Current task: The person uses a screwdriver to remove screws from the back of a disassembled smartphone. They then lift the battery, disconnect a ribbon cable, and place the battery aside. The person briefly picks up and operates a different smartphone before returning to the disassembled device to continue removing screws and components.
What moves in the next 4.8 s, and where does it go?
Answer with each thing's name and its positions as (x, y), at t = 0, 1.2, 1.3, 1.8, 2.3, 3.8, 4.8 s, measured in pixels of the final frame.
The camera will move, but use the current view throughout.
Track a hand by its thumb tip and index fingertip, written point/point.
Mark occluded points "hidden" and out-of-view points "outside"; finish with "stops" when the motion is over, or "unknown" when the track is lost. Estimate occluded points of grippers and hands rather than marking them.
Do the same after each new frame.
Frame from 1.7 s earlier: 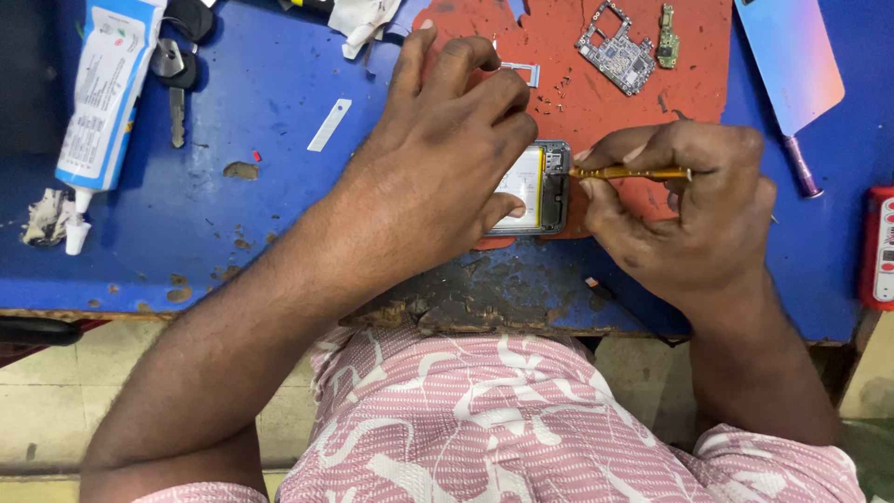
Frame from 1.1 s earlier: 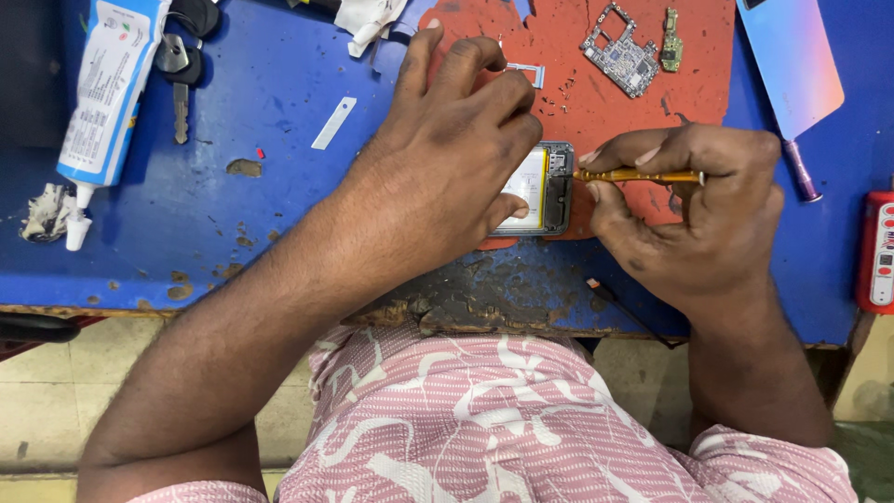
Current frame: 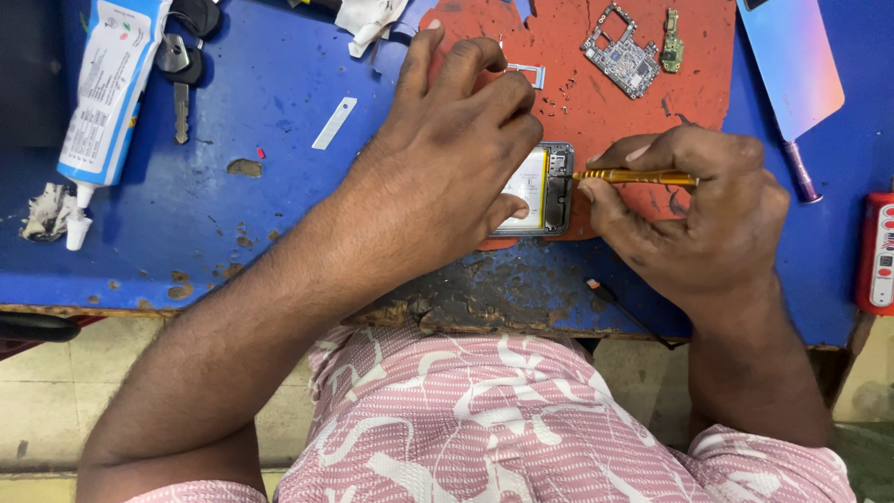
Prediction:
gold precision screwdriver: (631, 176) (646, 196) (646, 196) (652, 198) (653, 198) (633, 194) (633, 196)
disassembled smartphone with exposed battery: (520, 189) (526, 187) (524, 186) (524, 187) (525, 187) (469, 181) (458, 179)
left hand: (512, 213)/(524, 132) (513, 216)/(527, 133) (513, 216)/(529, 130) (513, 217)/(529, 132) (515, 218)/(531, 132) (532, 248)/(595, 168) (526, 235)/(557, 190)
right hand: (586, 173)/(664, 150) (597, 188)/(681, 166) (600, 188)/(681, 166) (600, 191)/(687, 167) (602, 190)/(682, 168) (595, 199)/(651, 164) (587, 192)/(632, 171)

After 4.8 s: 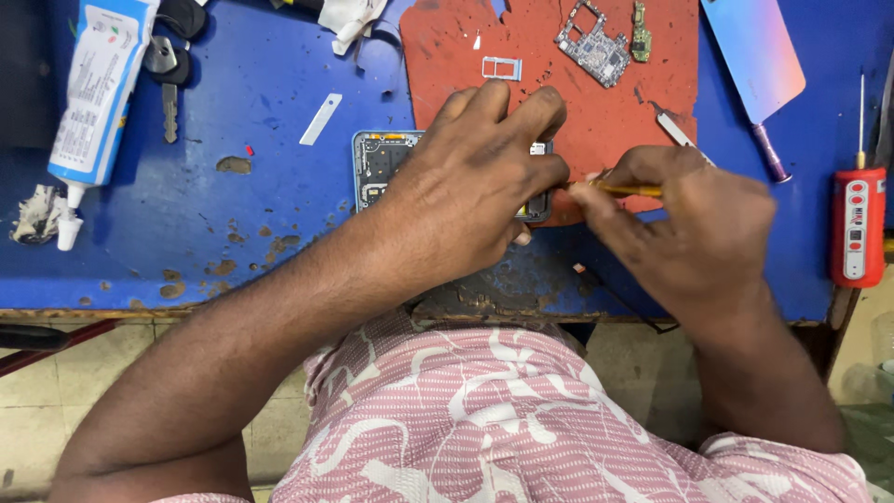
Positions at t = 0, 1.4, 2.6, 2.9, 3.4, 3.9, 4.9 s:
gold precision screwdriver: (622, 189) hidden (674, 102) (669, 99) (671, 101) (686, 112) (684, 136)
disassembled smartphone with exposed battery: (453, 177) (469, 180) (525, 189) stops
left hand: (520, 231)/(548, 186) (521, 235)/(584, 97) (532, 144)/(567, 51) (523, 125)/(552, 80) (518, 126)/(551, 90) (538, 150)/(549, 95) (555, 155)/(544, 138)
right hand: (578, 186)/(621, 165) (591, 210)/(618, 196) (646, 113)/(714, 89) (637, 107)/(704, 88) (639, 105)/(705, 87) (645, 127)/(736, 101) (640, 143)/(738, 127)

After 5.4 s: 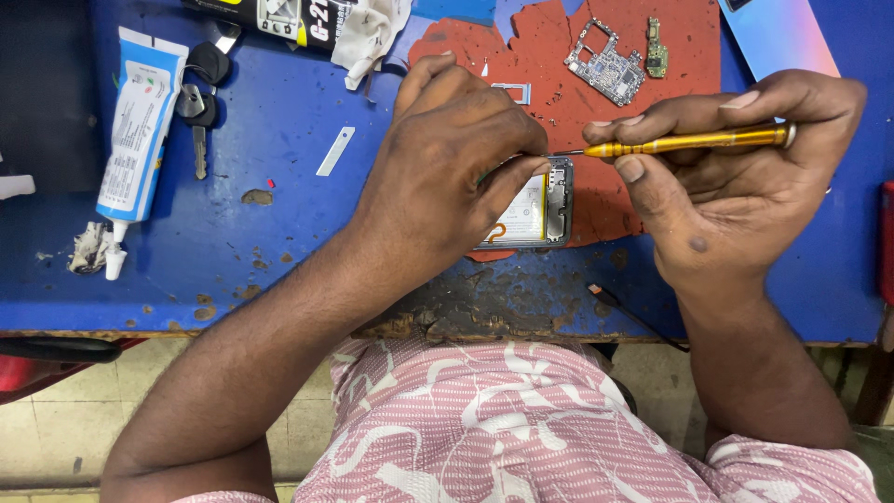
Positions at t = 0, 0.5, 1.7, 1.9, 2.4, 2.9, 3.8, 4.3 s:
gold precision screwdriver: (680, 141) (685, 143) (631, 172) (627, 173) (617, 175) (606, 178) (640, 186) (634, 168)
left hand: (545, 169)/(532, 154) (539, 167)/(525, 152) (498, 233)/(514, 182) (494, 215)/(505, 182) (513, 161)/(520, 155) (521, 178)/(517, 164) (528, 187)/(511, 164) (510, 211)/(517, 138)
right hand: (636, 157)/(723, 131) (642, 151)/(740, 131) (579, 173)/(634, 154) (577, 195)/(606, 185) (575, 192)/(594, 167) (557, 177)/(596, 137) (594, 181)/(689, 162) (603, 170)/(665, 142)

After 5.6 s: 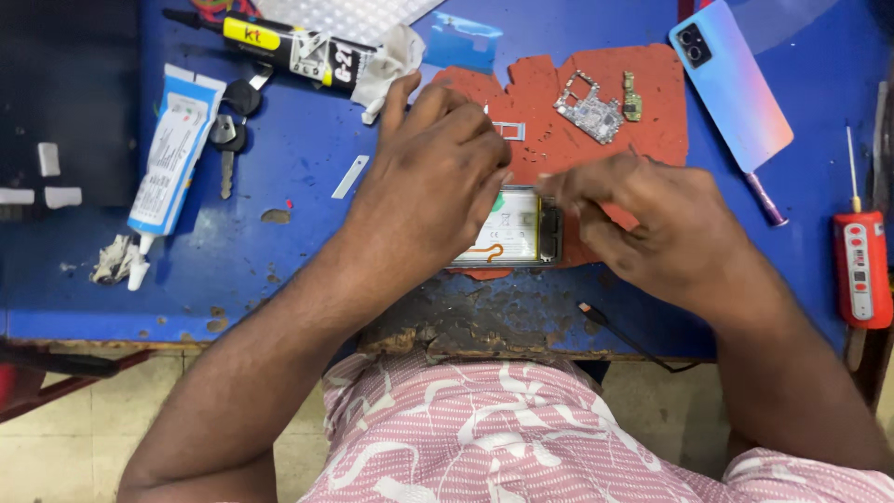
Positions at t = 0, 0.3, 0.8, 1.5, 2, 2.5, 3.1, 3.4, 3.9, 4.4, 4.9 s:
gold precision screwdriver: hidden hidden (554, 187) (606, 156) (660, 124) (650, 116) (676, 139) (683, 140) (685, 143) (673, 153) (628, 184)
left hand: (501, 178)/(500, 164) (498, 152)/(503, 132) (498, 156)/(507, 130) (504, 165)/(526, 132) (499, 132)/(523, 106) (527, 127)/(555, 103) (557, 169)/(559, 142) (554, 158)/(548, 145) (561, 155)/(547, 140) (565, 221)/(558, 146) (520, 222)/(528, 177)
right hand: (578, 213)/(586, 198) (559, 216)/(564, 192) (541, 197)/(542, 175) (516, 185)/(515, 166) (615, 123)/(675, 76) (623, 128)/(672, 97) (640, 146)/(728, 114) (639, 146)/(733, 108) (639, 148)/(736, 115) (643, 171)/(718, 122) (603, 202)/(644, 158)

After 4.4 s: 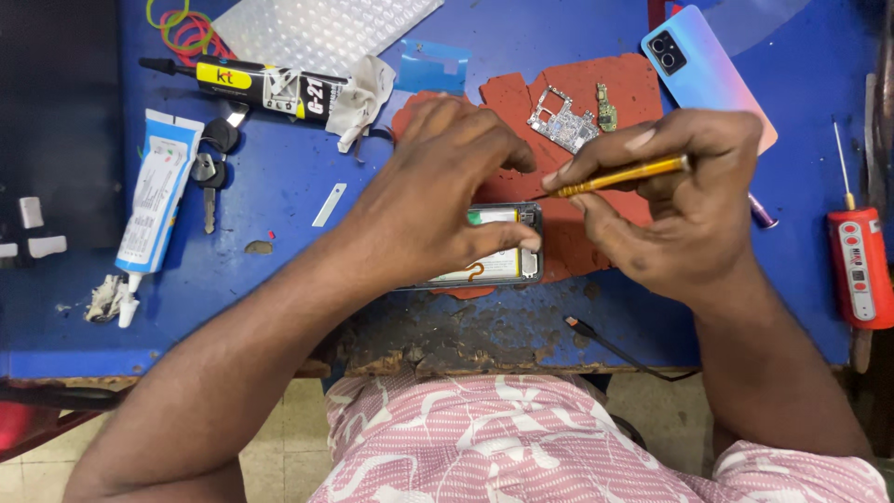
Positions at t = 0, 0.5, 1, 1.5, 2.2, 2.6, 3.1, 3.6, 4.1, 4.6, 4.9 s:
gold precision screwdriver: (615, 176) (581, 207) (581, 206) (580, 210) (574, 208) (569, 206) (563, 205) (556, 203) (580, 175) (584, 184) (589, 186)
left hand: (522, 245)/(509, 173) (484, 247)/(487, 203) (484, 246)/(488, 202) (487, 251)/(488, 207) (487, 252)/(486, 206) (483, 249)/(482, 203) (485, 247)/(484, 205) (485, 245)/(483, 204) (479, 184)/(481, 170) (487, 215)/(491, 189) (495, 210)/(488, 195)
right hand: (592, 194)/(650, 146) (561, 224)/(590, 182) (565, 222)/(595, 185) (554, 227)/(581, 208) (546, 218)/(580, 197) (554, 233)/(561, 202) (556, 226)/(560, 197) (546, 222)/(550, 183) (559, 189)/(592, 153) (554, 198)/(610, 161) (558, 198)/(620, 162)

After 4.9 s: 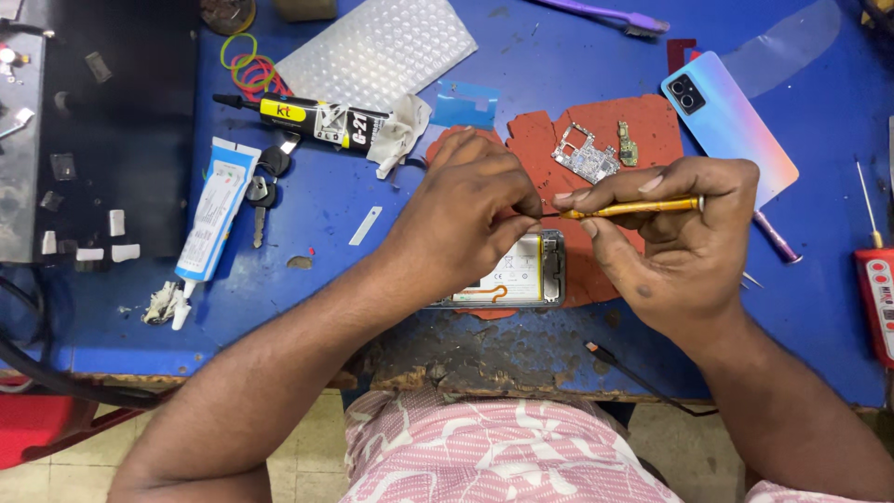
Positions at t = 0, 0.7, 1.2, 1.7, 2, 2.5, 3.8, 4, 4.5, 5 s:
gold precision screwdriver: (629, 208) (644, 209) (604, 279) (580, 283) (561, 276) (554, 287) (558, 253) (558, 243) (623, 191) hidden
disassembled smartphone with exposed battery: (500, 274) (527, 256) (523, 247) (522, 247) (520, 245) (473, 257) (462, 263) (464, 263) (485, 260) (573, 185)
left hand: (533, 227)/(528, 213) (528, 310)/(539, 204) (510, 294)/(519, 202) (510, 299)/(519, 202) (504, 293)/(515, 206) (458, 59)/(439, 91) (397, 310)/(397, 221) (401, 310)/(398, 224) (452, 309)/(409, 206) (588, 242)/(562, 125)
right hand: (596, 218)/(661, 186) (606, 221)/(677, 181) (596, 282)/(628, 287) (573, 293)/(602, 277) (577, 302)/(586, 281) (569, 308)/(578, 289) (555, 277)/(541, 237) (545, 264)/(546, 222) (614, 214)/(630, 147) (584, 259)/(589, 164)

